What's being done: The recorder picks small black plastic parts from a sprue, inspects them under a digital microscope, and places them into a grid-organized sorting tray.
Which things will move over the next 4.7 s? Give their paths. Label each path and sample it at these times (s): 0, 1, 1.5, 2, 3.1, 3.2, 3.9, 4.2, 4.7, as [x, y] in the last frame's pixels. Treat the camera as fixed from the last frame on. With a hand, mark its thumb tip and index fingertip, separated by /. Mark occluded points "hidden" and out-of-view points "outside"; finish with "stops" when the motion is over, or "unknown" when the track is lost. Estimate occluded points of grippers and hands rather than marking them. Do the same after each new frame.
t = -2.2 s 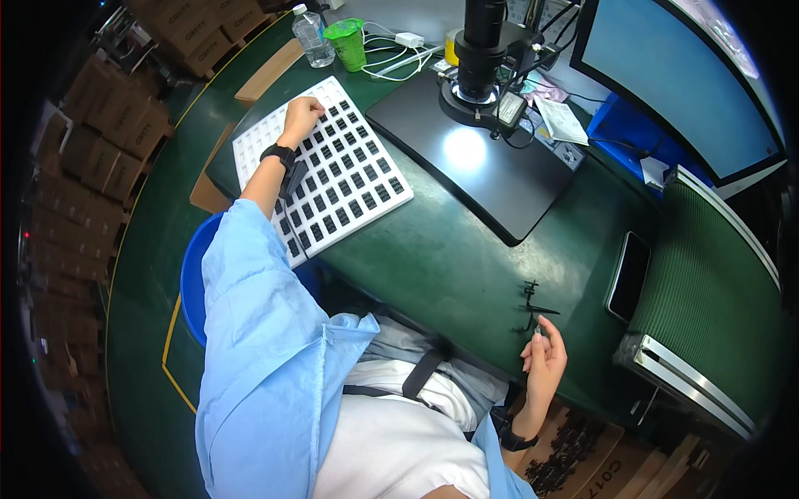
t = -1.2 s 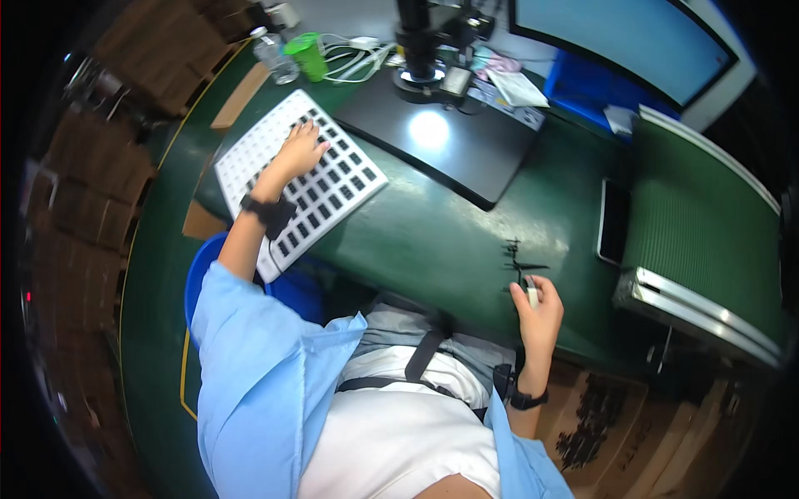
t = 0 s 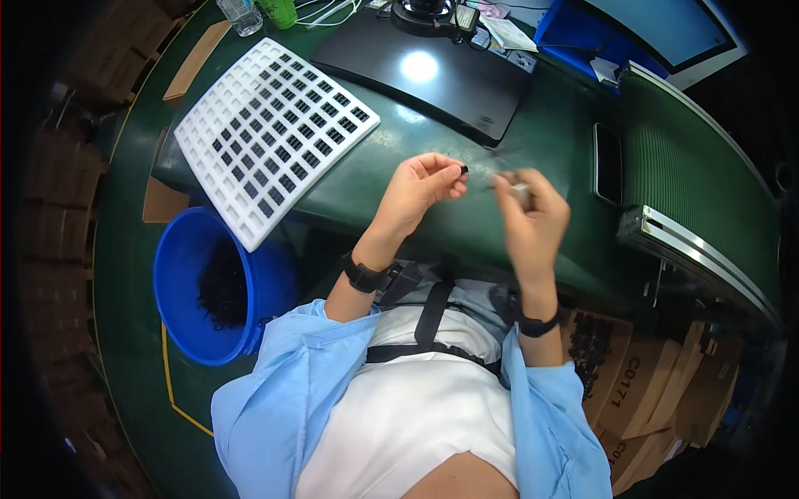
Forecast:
small black plastic part: [463, 170] [497, 189] [509, 186] [432, 74] [390, 74] [347, 74] hidden hidden hidden
utility knife with a pale handle: [522, 193] [506, 208] [515, 200] [529, 212] [522, 224] [522, 223] [522, 223] [522, 223] [512, 222]
left hand: [460, 170]/[464, 173] [492, 200]/[487, 185] [504, 196]/[500, 184] [436, 80]/[430, 77] [382, 73]/[386, 70] [335, 77]/[339, 72] [251, 91]/[252, 87] [246, 95]/[252, 88] [365, 116]/[368, 102]
right hand: [490, 188]/[495, 185] [500, 209]/[498, 179] [514, 202]/[508, 175] [529, 210]/[528, 187] [520, 225]/[517, 209] [519, 225]/[516, 209] unknown

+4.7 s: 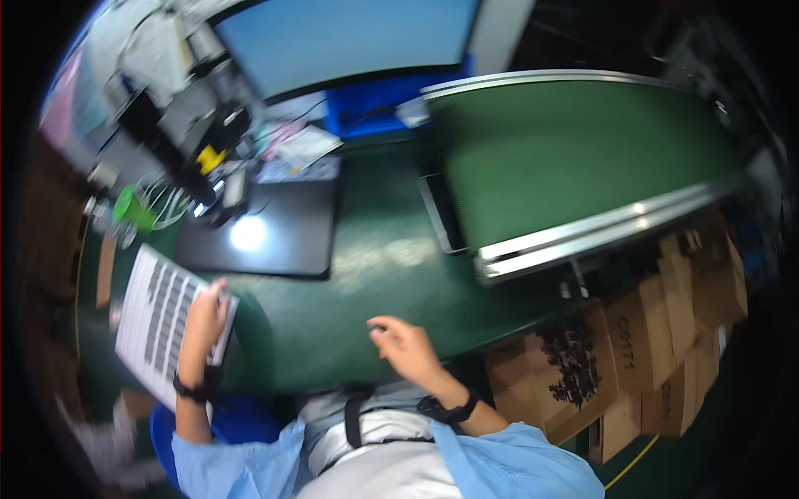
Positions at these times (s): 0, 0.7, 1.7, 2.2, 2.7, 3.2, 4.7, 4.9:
utility knife with a pale handle: [378, 329] [431, 302] [407, 281] [417, 294] [391, 303] [408, 276] hidden hidden
left hand: [227, 301]/[224, 286] [417, 380]/[430, 372] [361, 349]/[366, 334] [356, 366]/[352, 344] [342, 358]/[350, 334] [339, 371]/[339, 351] [362, 359]/[367, 360] [363, 360]/[368, 360]
right hand: [374, 334]/[372, 323] [426, 302]/[416, 298] [399, 284]/[399, 267] [383, 285]/[397, 256] [361, 307]/[371, 272] [391, 278]/[400, 250] [675, 133]/[677, 141] [678, 129]/[677, 137]

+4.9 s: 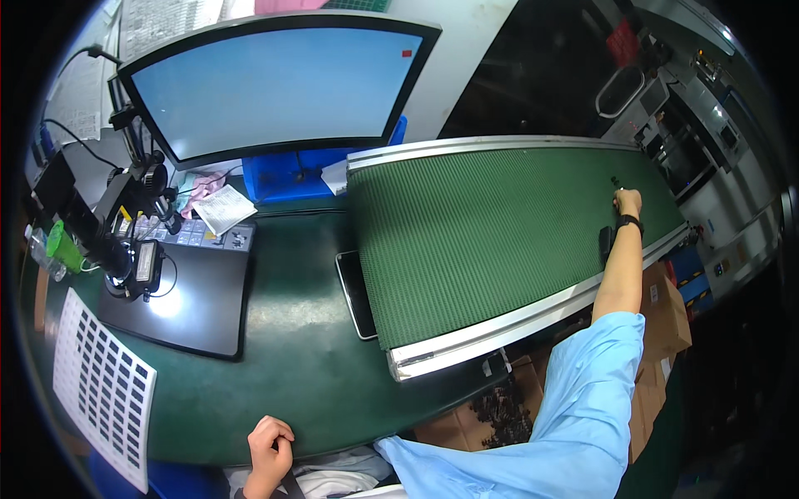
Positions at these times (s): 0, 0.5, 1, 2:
utility knife with a pale handle: hidden [581, 162] [315, 400] [287, 388]
black plastic sprue: [618, 188] [565, 241] [262, 430] [314, 437]
left hand: [282, 437]/[287, 438] [284, 426]/[290, 427] [229, 396]/[234, 397] [234, 389]/[238, 383]
right hand: [619, 192]/[617, 199] [566, 171]/[576, 173] [284, 408]/[291, 396] [282, 394]/[287, 388]

